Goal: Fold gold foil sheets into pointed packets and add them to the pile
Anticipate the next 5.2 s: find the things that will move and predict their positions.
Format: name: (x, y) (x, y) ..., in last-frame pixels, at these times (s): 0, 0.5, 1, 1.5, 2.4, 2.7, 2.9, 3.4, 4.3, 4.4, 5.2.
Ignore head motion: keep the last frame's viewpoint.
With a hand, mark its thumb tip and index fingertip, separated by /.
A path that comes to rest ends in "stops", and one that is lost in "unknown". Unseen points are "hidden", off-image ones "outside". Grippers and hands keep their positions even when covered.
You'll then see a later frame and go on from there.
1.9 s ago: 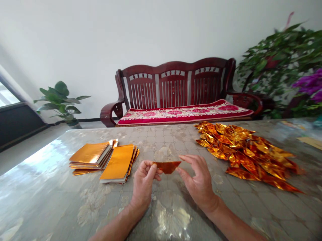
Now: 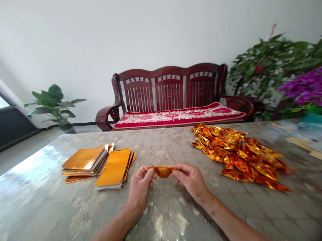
folded gold foil sheet: (163, 172) (167, 172) (167, 174) (168, 178) (167, 176) (167, 178) (167, 179) (166, 176) (168, 180) (167, 179) (166, 178)
left hand: (154, 167)/(152, 174) (156, 168)/(157, 176) (158, 172)/(156, 172) (158, 178)/(161, 180) (157, 177)/(161, 176) (154, 176)/(162, 176) (154, 177)/(163, 180) (155, 175)/(158, 178) (161, 179)/(166, 182) stops
right hand: (172, 171)/(169, 169) (177, 166)/(177, 170) (178, 169)/(174, 170) (180, 174)/(172, 176) (178, 172)/(171, 173) (179, 175)/(168, 175) (180, 176)/(168, 178) (180, 176)/(168, 177) (177, 181)/(168, 185) (175, 181)/(167, 184) (175, 179)/(165, 181)

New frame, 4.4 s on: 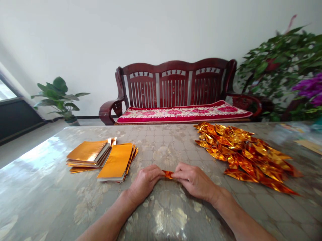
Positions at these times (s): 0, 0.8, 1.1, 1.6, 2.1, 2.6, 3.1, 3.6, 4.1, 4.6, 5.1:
left hand: (163, 175)/(168, 177) (163, 176)/(168, 176) (164, 177)/(170, 177) (164, 177)/(169, 176) (163, 177)/(169, 176) (163, 175)/(169, 176) (163, 177)/(169, 177) (164, 175)/(169, 177) (164, 174)/(167, 175) (163, 174)/(169, 175) (162, 173)/(169, 171)
right hand: (177, 178)/(169, 180) (177, 176)/(167, 176) (173, 180)/(168, 180) (173, 177)/(168, 177) (173, 176)/(168, 176) (174, 174)/(168, 175) (173, 175)/(167, 176) (174, 174)/(170, 168) (173, 172)/(169, 166) (172, 172)/(167, 170) (171, 173)/(166, 171)

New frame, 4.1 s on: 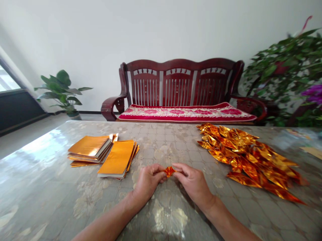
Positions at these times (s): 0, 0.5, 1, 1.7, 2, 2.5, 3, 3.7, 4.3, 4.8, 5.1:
left hand: (165, 173)/(168, 174) (164, 173)/(170, 175) (164, 172)/(170, 170) (165, 173)/(170, 176) (165, 174)/(170, 178) (165, 175)/(169, 179) (165, 173)/(169, 178) (161, 169)/(166, 166) (160, 171)/(167, 173) stops
right hand: (175, 172)/(171, 166) (174, 172)/(169, 170) (172, 172)/(168, 170) (172, 174)/(167, 173) (172, 175)/(166, 176) (172, 173)/(167, 172) (172, 172)/(166, 171) (176, 171)/(170, 166) (177, 170)/(172, 169) (173, 172)/(169, 171) (172, 171)/(172, 174)

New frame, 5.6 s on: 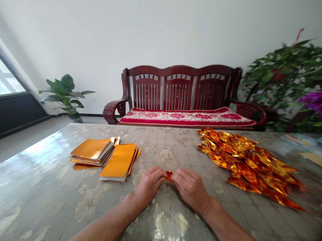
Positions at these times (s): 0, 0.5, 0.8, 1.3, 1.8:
left hand: (165, 176)/(168, 180) (165, 176)/(168, 181) (166, 178)/(169, 181) (168, 180)/(171, 186) (167, 181)/(169, 189)

